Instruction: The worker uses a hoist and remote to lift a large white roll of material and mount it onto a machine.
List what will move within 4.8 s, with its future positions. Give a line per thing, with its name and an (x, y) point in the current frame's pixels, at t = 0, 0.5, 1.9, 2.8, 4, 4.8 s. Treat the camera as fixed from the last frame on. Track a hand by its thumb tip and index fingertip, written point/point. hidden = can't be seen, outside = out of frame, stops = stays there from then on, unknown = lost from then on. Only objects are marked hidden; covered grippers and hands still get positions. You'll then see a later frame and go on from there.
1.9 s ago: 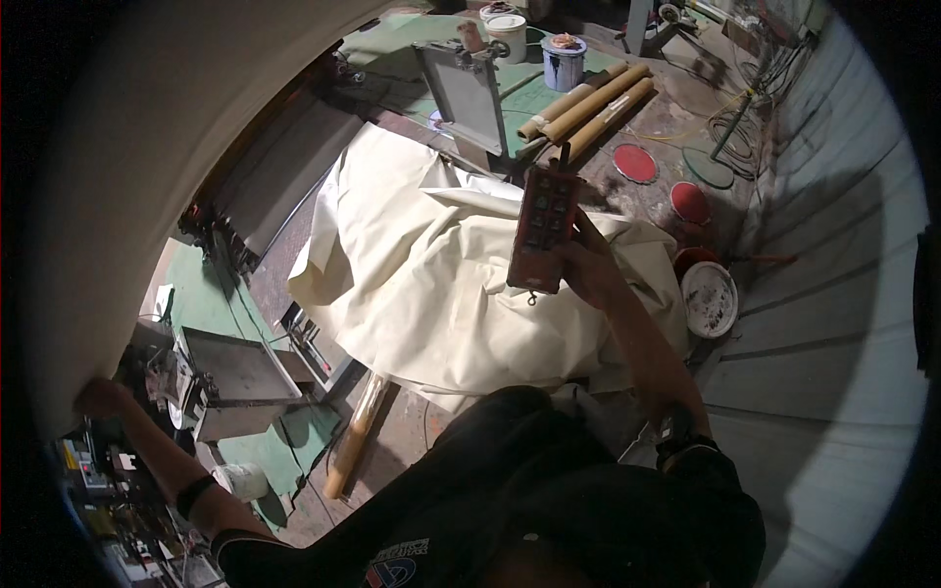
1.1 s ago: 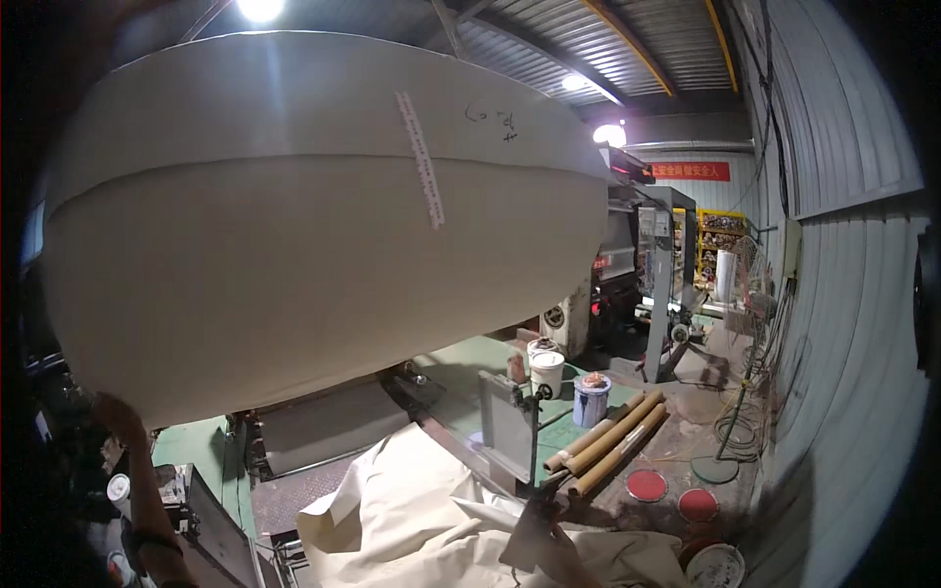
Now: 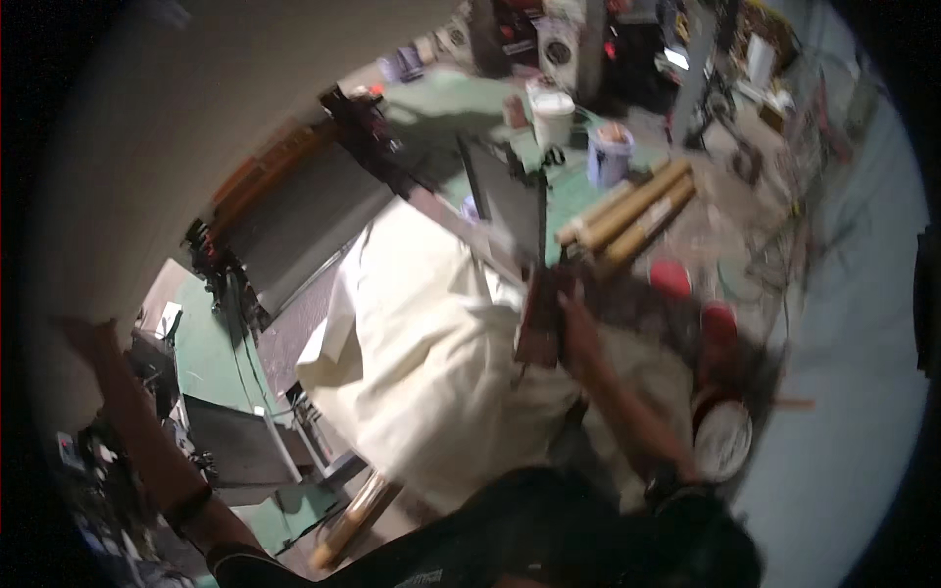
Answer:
red hoist remote control: (541, 316) (585, 284) (649, 237) (653, 254) (626, 255) (641, 240)
large white roll of material: (162, 118) (215, 88) outside (583, 25) (544, 51) (562, 112)
left hand: (95, 297)/(75, 295) (210, 192)/(182, 185) outside (635, 75)/(630, 60) outside (584, 20)/(567, 15)
right hand: (563, 296)/(553, 288) (602, 267)/(588, 264) (661, 219)/(646, 220) (669, 239)/(652, 241) (635, 241)/(620, 241) (654, 233)/(637, 224)

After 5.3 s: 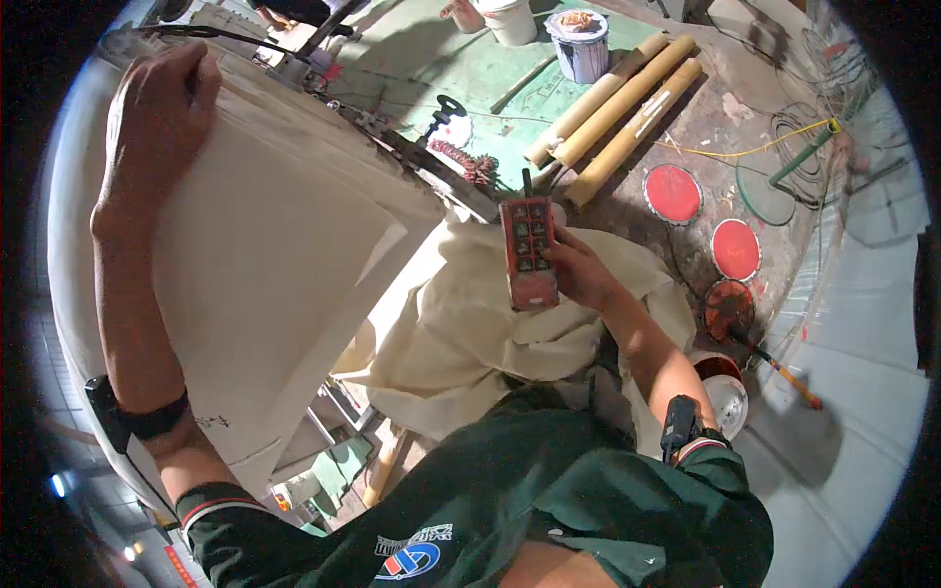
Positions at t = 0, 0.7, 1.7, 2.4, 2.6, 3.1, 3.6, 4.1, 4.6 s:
red hoist remote control: (529, 253) (535, 257) (518, 250) (574, 312) (578, 376) (395, 534) (367, 548) (344, 545) (346, 540)
large white roll of material: (243, 272) (158, 232) (181, 226) (160, 395) (194, 532) (252, 535) (276, 560) (252, 565) (216, 546)
left hand: (208, 55)/(199, 50) (227, 74)/(209, 89) (234, 81)/(219, 100) (200, 113)/(153, 71) (178, 504)/(137, 522) (223, 565)/(228, 581) (225, 578)/(226, 561) (227, 561)/(228, 548) (225, 549)/(229, 542)
right hand: (547, 248)/(533, 219) (552, 245)/(538, 229) (535, 230)/(518, 221) (597, 291)/(564, 293) (579, 361)/(561, 355) (381, 536)/(381, 519) (356, 549)/(358, 538) (324, 540)/(331, 531) (323, 527)/(333, 522)

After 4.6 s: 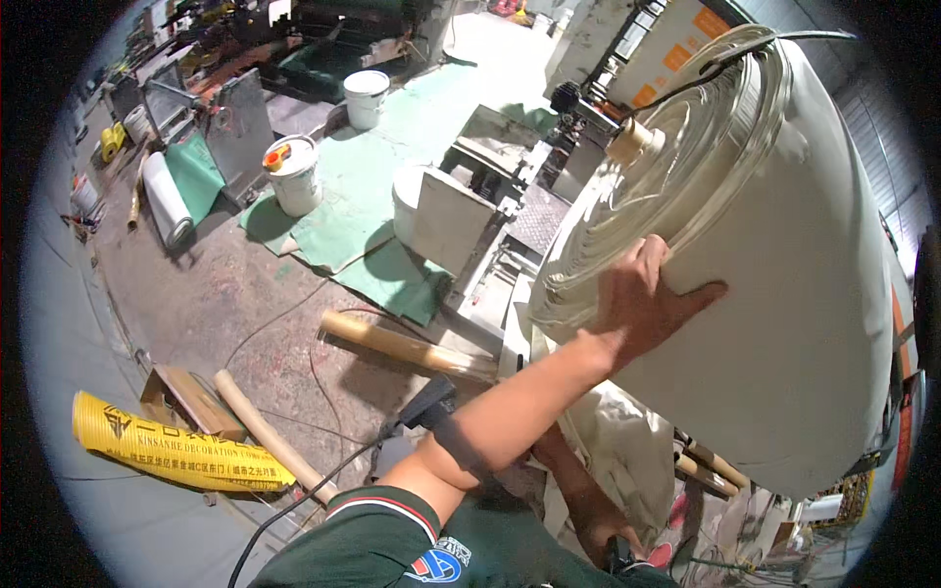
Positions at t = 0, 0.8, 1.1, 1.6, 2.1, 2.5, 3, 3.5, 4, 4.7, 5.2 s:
large white roll of material: (728, 265) (705, 269) (697, 276) (671, 283) (652, 282) (647, 288) (647, 286) (644, 283) (641, 281) (642, 296) (647, 286)
left hand: (716, 290)/(665, 261) (656, 317)/(614, 292) (637, 327)/(602, 300) (597, 349)/(563, 323) (573, 354)/(541, 331) (563, 351)/(536, 329) (564, 366)/(539, 343) (562, 356)/(534, 336) (557, 361)/(532, 340) (545, 364)/(518, 341) (525, 343)/(510, 316)
right hand: (525, 395)/(509, 395) (535, 404)/(523, 400) (533, 415)/(520, 415) (533, 420)/(522, 427) unknown

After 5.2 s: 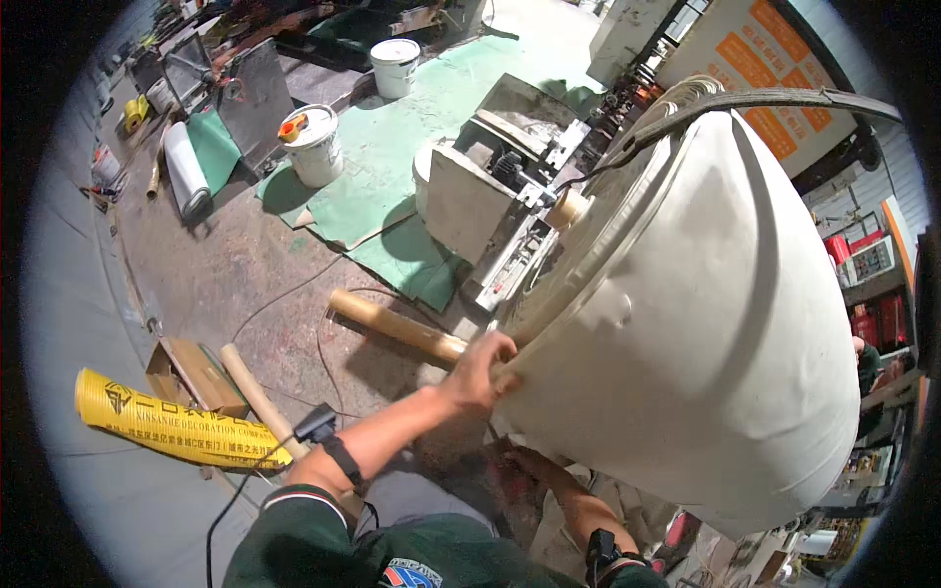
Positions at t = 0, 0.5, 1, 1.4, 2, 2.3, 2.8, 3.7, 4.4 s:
red hoist remote control: (513, 473) (490, 493) (489, 506) (473, 514) (469, 529) (472, 527) (411, 537) (334, 382) (542, 316)
large white roll of material: (684, 309) (694, 332) (694, 332) (694, 332) (694, 332) (694, 332) (694, 332) (673, 313) (623, 304)
grey lifting strap with hooks: (728, 100) (711, 99) (729, 124) (714, 76) (747, 133) (718, 129) (734, 454) (824, 463) hidden
left hand: (524, 380)/(512, 343) (618, 177)/(617, 151) (596, 189)/(589, 189) (567, 160)/(563, 168) (617, 103)/(619, 115) (592, 169)/(574, 187) (509, 451)/(527, 430) (719, 179)/(696, 153) (752, 144)/(725, 124)
right hand: (511, 452)/(503, 455) (498, 483)/(489, 485) (503, 496)/(488, 497) (494, 500)/(482, 499) (489, 516)/(479, 512) (487, 516)/(475, 515) (444, 541)/(422, 529) (353, 411)/(363, 390) (528, 345)/(589, 327)

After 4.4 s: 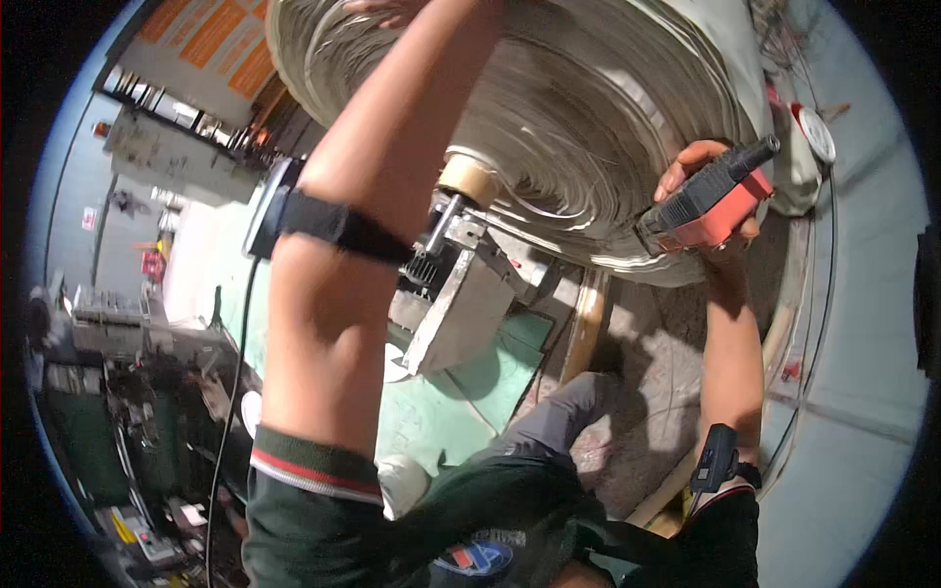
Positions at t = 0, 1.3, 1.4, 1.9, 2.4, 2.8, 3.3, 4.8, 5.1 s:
red hoist remote control: (706, 206) hidden hidden (358, 237) stops
large white roll of material: (559, 118) (673, 188) (635, 168) (549, 114) (577, 126) (551, 110) (553, 74) (560, 48) (558, 47)
right hand: (753, 224)/(679, 148) (364, 217)/(399, 204) (335, 239)/(369, 212) (389, 242)/(422, 204) (769, 76)/(781, 60) (747, 44)/(757, 60) (750, 79)/(764, 77) (764, 128)/(774, 117) (763, 126)/(775, 114)

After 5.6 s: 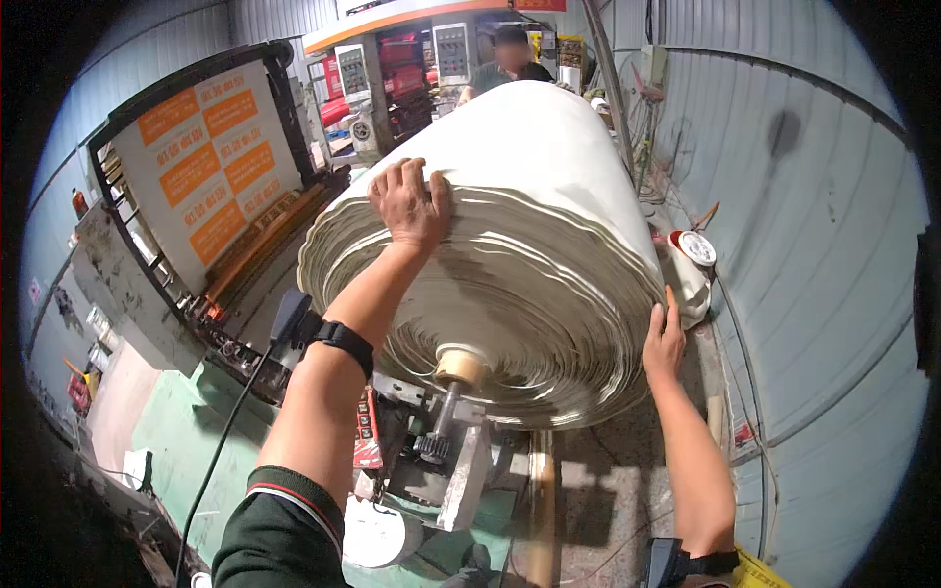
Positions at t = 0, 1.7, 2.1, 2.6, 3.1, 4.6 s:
red hoist remote control: (366, 429) (661, 386) (733, 316) (708, 240) (675, 226) (654, 228)
large white roll of material: (493, 257) (519, 235) stops
grey lifting strap with hooks: (610, 81) (610, 81) (610, 81) (610, 81) (610, 81) (548, 186)
left hand: (439, 174)/(422, 162) (687, 418)/(648, 368) (749, 335)/(730, 291) (687, 211)/(671, 191) (625, 188)/(614, 166) (587, 159)/(585, 162)
right hand: (660, 306)/(668, 287) (733, 454)/(713, 449) (750, 329)/(735, 332) (720, 241)/(711, 242) (691, 223)/(678, 226) (662, 216)/(656, 227)

